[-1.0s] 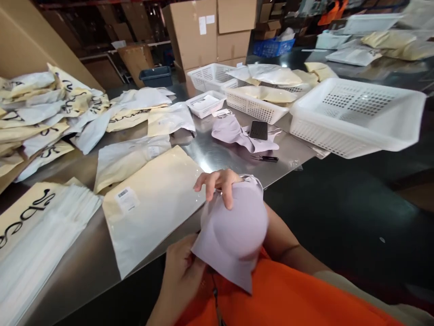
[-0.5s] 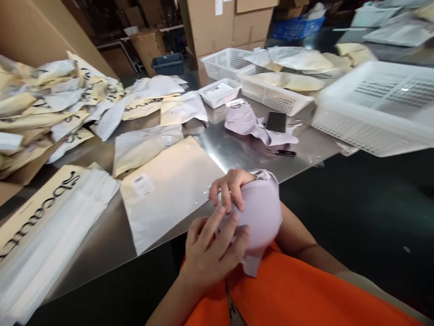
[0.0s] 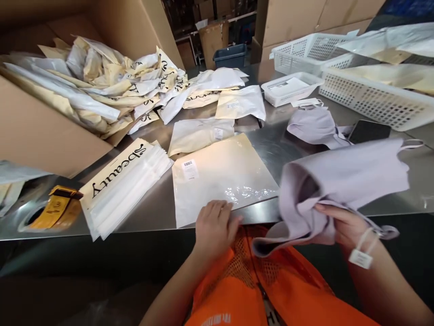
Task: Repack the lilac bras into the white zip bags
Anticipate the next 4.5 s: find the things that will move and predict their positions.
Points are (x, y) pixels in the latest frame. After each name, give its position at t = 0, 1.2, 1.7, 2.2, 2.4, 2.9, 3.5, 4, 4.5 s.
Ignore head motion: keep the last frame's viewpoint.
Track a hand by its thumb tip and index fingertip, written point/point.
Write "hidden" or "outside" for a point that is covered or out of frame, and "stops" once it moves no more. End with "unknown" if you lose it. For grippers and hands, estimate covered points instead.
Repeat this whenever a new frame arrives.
lilac bra: (332, 190) (266, 214) (258, 206) (251, 199) (255, 189) stops
white and cream zip bag with barcode label: (220, 179) (214, 180) (257, 176) (244, 171) (241, 175) (244, 175) (246, 186) (233, 185) (223, 196)
left hand: (236, 214)/(233, 204) (235, 176)/(237, 187) (216, 217)/(220, 220) (229, 203)/(229, 209) (229, 196)/(222, 208) (229, 198)/(224, 209) (205, 221)/(206, 236) (170, 209)/(178, 214) (254, 243)/(256, 261)
right hand: (308, 205)/(305, 197) (261, 207)/(254, 213) unknown

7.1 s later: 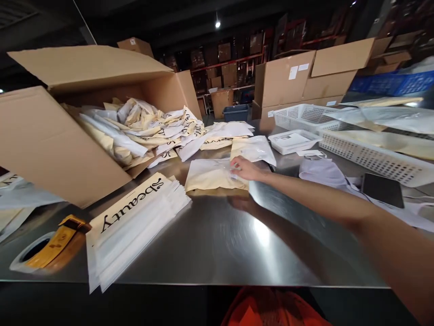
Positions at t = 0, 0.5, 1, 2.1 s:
crinkled white and cream packaging bag: (216, 176) (214, 181) (236, 200) (257, 221)
right hand: (231, 172)/(231, 167) (218, 208)/(221, 205) (254, 224)/(249, 219) (304, 293)/(288, 281)

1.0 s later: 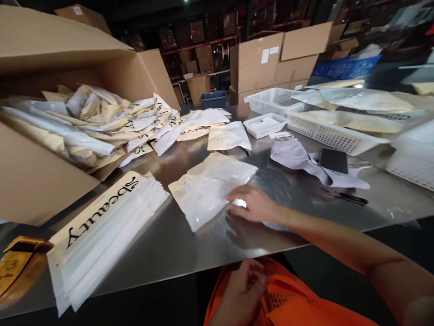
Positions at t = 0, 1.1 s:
crinkled white and cream packaging bag: (212, 187) (236, 204)
left hand: (264, 274)/(265, 273) (274, 253)/(286, 289)
right hand: (230, 208)/(227, 203) (275, 259)/(262, 252)

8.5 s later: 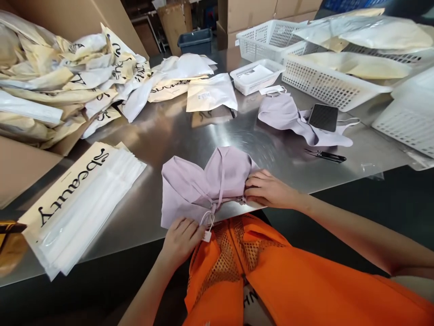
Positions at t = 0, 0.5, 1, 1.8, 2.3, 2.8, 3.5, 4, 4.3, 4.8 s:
lilac bra with hang tags: (207, 186) (191, 197) (188, 196) (192, 196) (181, 202) (174, 202) (178, 210) (201, 196) (201, 189) (206, 188)
left hand: (197, 229)/(204, 229) (143, 181)/(150, 191) (115, 213)/(129, 214) (135, 219)/(140, 216) (137, 219)/(147, 215) (193, 219)/(201, 220) (175, 218)/(170, 199) (194, 225)/(187, 215) (173, 224)/(179, 223) (227, 207)/(224, 200)
right hand: (248, 199)/(245, 196) (229, 206)/(222, 199) (176, 222)/(180, 216) (188, 228)/(187, 218) (174, 201)/(189, 205) (179, 195)/(198, 196) (195, 219)/(194, 213) (238, 149)/(240, 152) (244, 165)/(243, 155) (231, 209)/(227, 210)

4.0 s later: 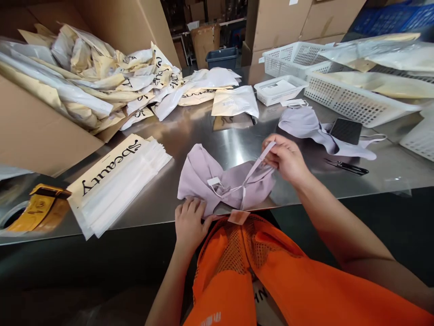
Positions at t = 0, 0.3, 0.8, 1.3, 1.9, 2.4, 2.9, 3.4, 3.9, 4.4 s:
lilac bra with hang tags: (224, 184) (224, 178) (227, 177) (229, 180) (232, 181) (232, 182) (230, 181) (241, 188) (233, 185) (234, 187)
left hand: (211, 212)/(205, 203) (197, 204)/(201, 206) (246, 197)/(243, 191) (257, 197)/(258, 200) (272, 203)/(263, 208) (271, 210)/(267, 209) (274, 209)/(271, 205) (227, 175)/(221, 185) (102, 178)/(107, 178) unknown
right hand: (262, 145)/(263, 148) (265, 162)/(264, 154) (250, 200)/(244, 202) (268, 207)/(257, 199) (284, 214)/(263, 172) (304, 254)/(272, 175) (277, 222)/(264, 180) (293, 220)/(287, 163) (331, 186)/(318, 182) (282, 188)/(300, 195)

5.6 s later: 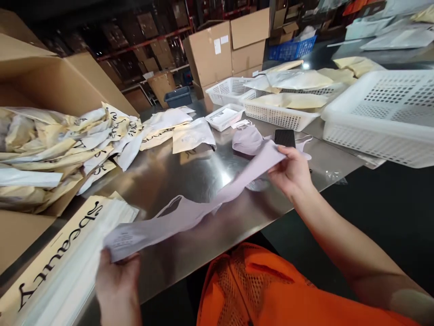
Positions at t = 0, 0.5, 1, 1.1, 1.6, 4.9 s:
lilac bra with hang tags: (207, 208) (211, 214) (213, 213) (217, 208) (202, 220) (231, 212)
right hand: (279, 153)/(282, 149) (294, 177)/(296, 171) (303, 173)/(314, 181) (299, 170)/(312, 179) (203, 204)/(203, 196) (235, 191)/(229, 202)

